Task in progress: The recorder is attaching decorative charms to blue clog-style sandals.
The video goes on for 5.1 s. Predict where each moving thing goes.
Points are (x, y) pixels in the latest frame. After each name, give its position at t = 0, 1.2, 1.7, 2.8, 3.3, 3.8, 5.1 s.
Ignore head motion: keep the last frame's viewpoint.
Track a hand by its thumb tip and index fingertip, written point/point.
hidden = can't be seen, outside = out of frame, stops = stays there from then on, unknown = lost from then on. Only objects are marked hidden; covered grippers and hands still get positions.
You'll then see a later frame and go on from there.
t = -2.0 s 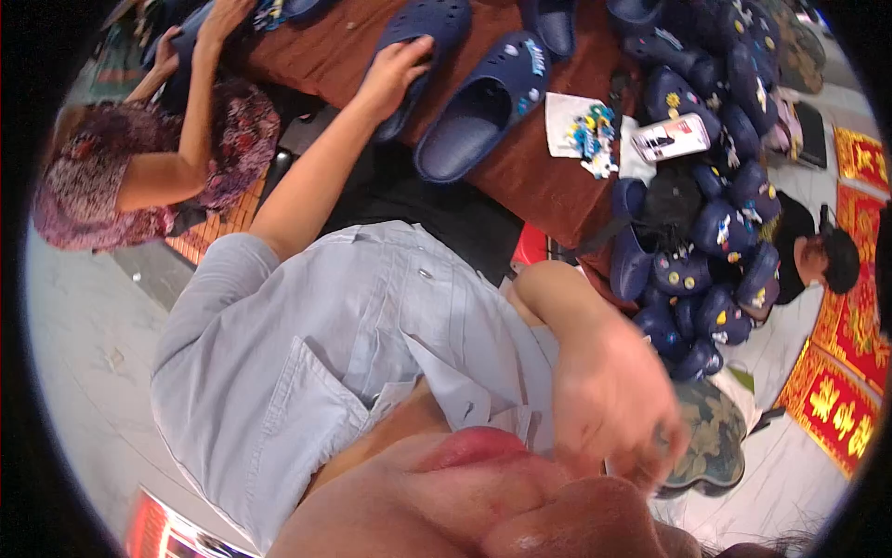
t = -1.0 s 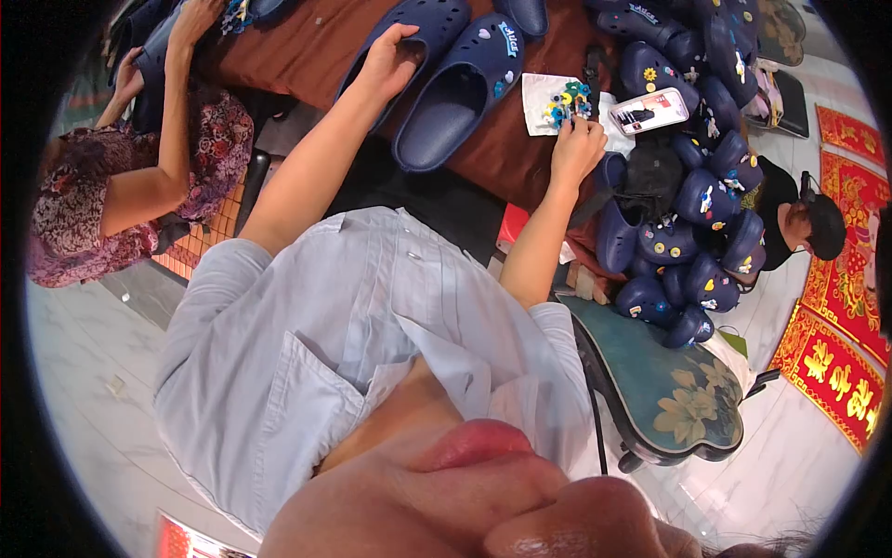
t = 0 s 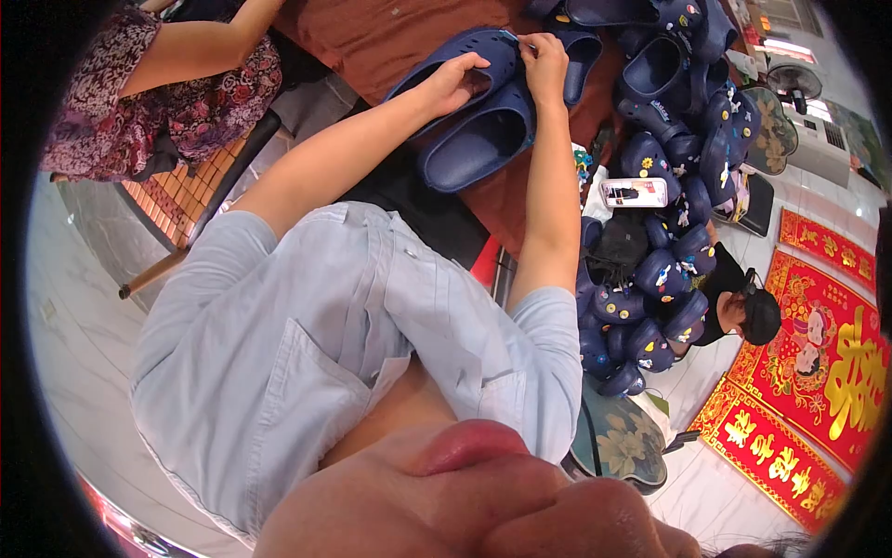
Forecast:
left hand: (486, 62)/(486, 63) (477, 55)/(476, 57) (477, 57)/(480, 56) (474, 58)/(469, 57) (477, 58)/(473, 57) (473, 57)/(469, 56) (481, 62)/(481, 61)
right hand: (522, 45)/(523, 39) (514, 50)/(510, 50) (564, 123)/(567, 112) (568, 209)/(572, 202) (571, 212)/(576, 206) (568, 200)/(577, 195) (516, 63)/(520, 59)

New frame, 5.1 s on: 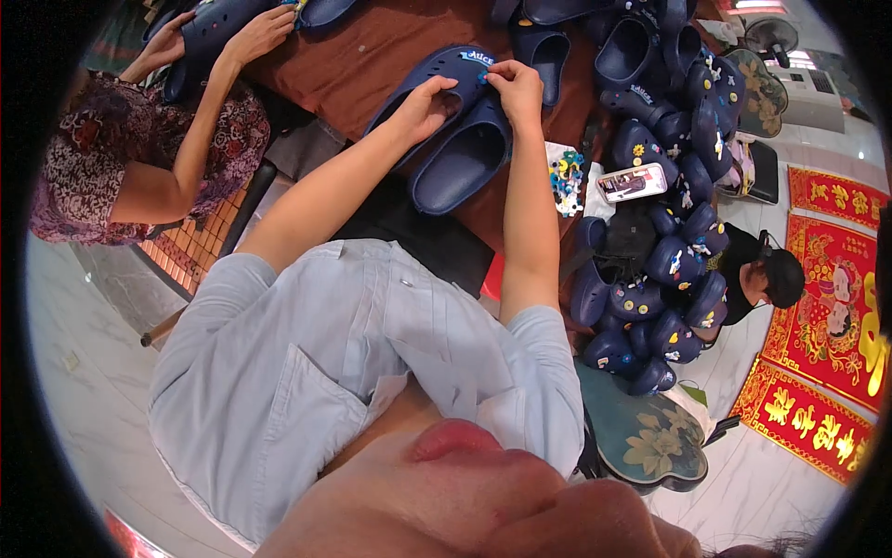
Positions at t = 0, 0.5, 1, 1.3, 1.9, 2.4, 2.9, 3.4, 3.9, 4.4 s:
right hand: (490, 77)/(494, 72) (488, 80)/(492, 77) (485, 89)/(483, 87) (484, 89)/(483, 88) (487, 91)/(484, 84) (483, 87)/(480, 88) (479, 80)/(479, 77) (550, 144)/(549, 133) (553, 168)/(559, 167) (567, 151)/(573, 146)

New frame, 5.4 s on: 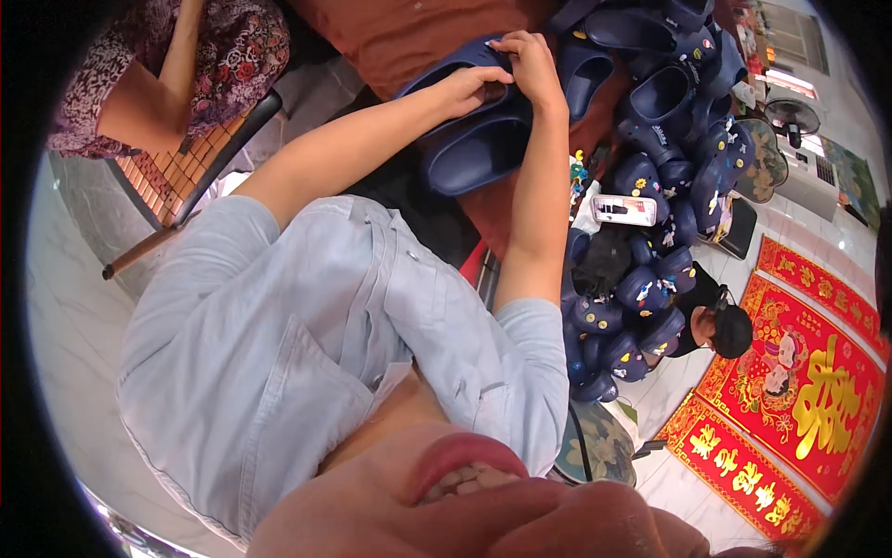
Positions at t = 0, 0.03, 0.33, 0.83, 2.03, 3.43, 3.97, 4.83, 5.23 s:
navy blue clog: (457, 75) (456, 76) (454, 75) (474, 74) (468, 59) (452, 63) stops
white figure charm: hidden hidden hidden (492, 45) (508, 37) hidden hidden hidden hidden
round yellow charm: hidden hidden hidden hidden (573, 133) (488, 48) (497, 53) (489, 49) (486, 48)
left hand: (508, 78)/(512, 74) (507, 78)/(511, 73) (508, 79)/(512, 75) (507, 79)/(504, 75) (493, 64)/(497, 61) (499, 61)/(506, 61) (501, 65)/(499, 69) (490, 58)/(494, 64) (485, 55)/(488, 60)
right hand: (513, 57)/(495, 45) (513, 56)/(494, 45) (515, 55)/(496, 47) (565, 194)/(569, 186) (575, 133)/(579, 128) (496, 50)/(500, 43) (498, 56)/(505, 51) (490, 50)/(495, 47) (487, 59)/(487, 49)

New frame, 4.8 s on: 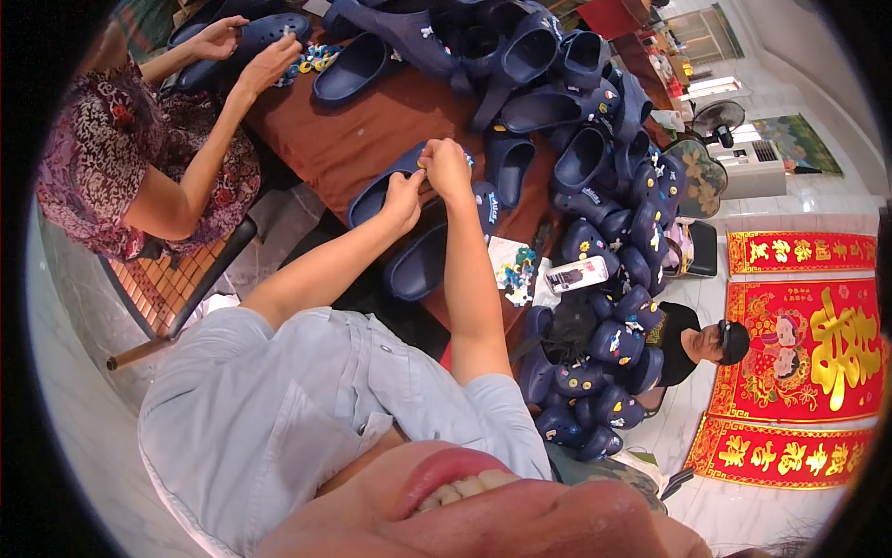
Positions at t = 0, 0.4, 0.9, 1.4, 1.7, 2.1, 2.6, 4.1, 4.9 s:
round yellow charm: (422, 161) (419, 161) (420, 153) (413, 152) (410, 149) (406, 146) (415, 150) (406, 138) (406, 149)
small blue charm: hidden hidden hidden hidden hidden hidden (516, 270) (442, 160) (440, 172)
left hand: (424, 169)/(428, 174) (420, 168)/(423, 171) (420, 164)/(427, 167) (431, 201)/(420, 182) (430, 194)/(413, 186) (428, 193)/(417, 181) (434, 194)/(417, 187) (425, 181)/(405, 178) (421, 194)/(406, 186)
right hand: (423, 162)/(427, 158) (422, 171)/(421, 162) (477, 187)/(474, 174) (513, 312)/(514, 304) (514, 302)/(518, 297) (508, 279)/(517, 274) (517, 268)/(522, 267) (433, 179)/(446, 163) (433, 186)/(437, 181)

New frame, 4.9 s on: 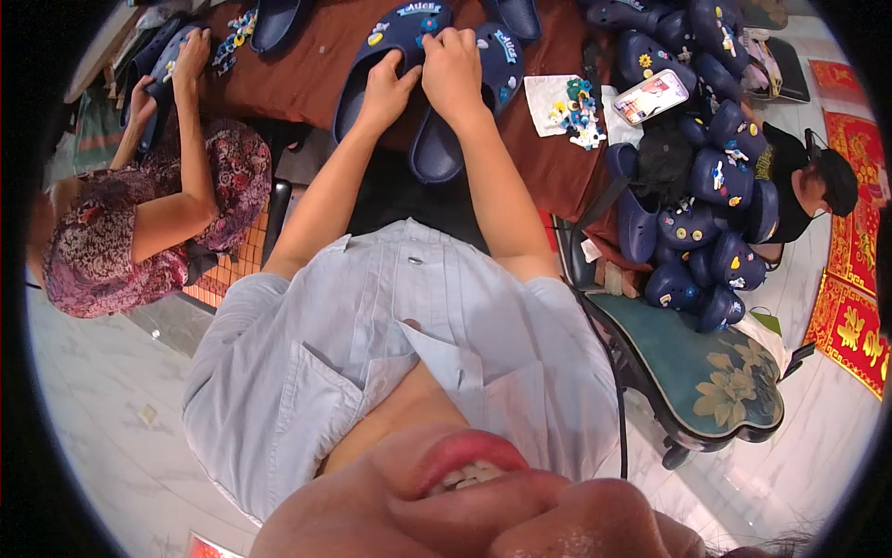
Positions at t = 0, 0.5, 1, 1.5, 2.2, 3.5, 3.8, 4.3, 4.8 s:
small blue charm: (422, 40) (426, 47) (430, 53) (426, 50) (425, 51) (425, 54) (425, 56) (433, 57) (433, 56)
left hand: (417, 70)/(397, 72) (425, 84)/(408, 77) (425, 83)/(409, 76) (424, 79)/(409, 73) (422, 78)/(402, 77) (423, 80)/(402, 77) (422, 84)/(403, 79) (429, 86)/(414, 79) (435, 83)/(419, 73)
right hand: (422, 57)/(425, 50) (429, 65)/(432, 62) (436, 66)/(438, 62) (529, 135)/(528, 120) (555, 149)/(553, 139) (581, 132)/(583, 122) (584, 126)/(587, 115) (580, 109)/(584, 101) (580, 111)/(587, 103)

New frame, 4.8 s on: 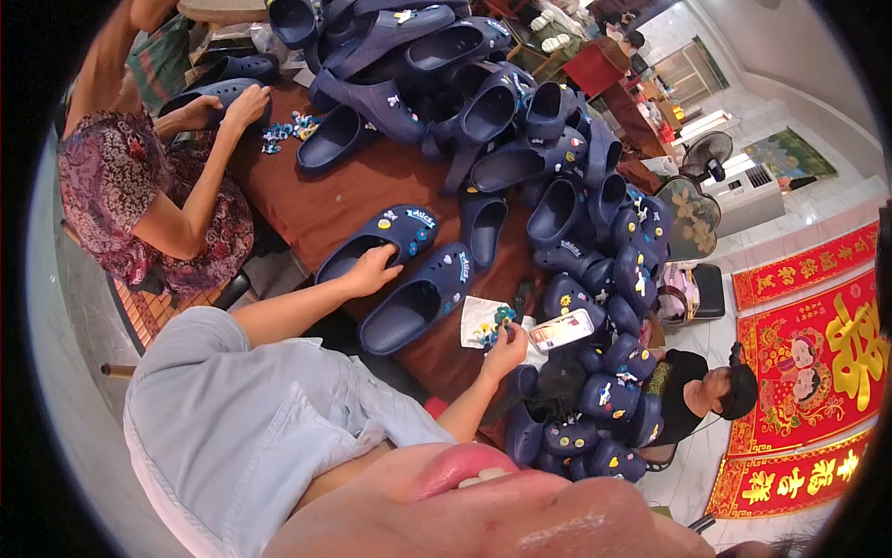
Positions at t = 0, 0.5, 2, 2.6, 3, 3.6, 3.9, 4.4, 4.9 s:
left hand: (402, 270)/(395, 255) (402, 271)/(394, 258) (402, 271)/(393, 259) (396, 273)/(395, 255) (392, 296)/(397, 271) (402, 292)/(407, 274) stops
right hand: (504, 331)/(512, 327) (475, 317)/(479, 312) (448, 321)/(454, 318) (448, 321)/(453, 317) (449, 323)/(453, 320) (457, 284)/(461, 280) (440, 267)/(441, 261) (451, 270)/(437, 263) (446, 271)/(436, 267)

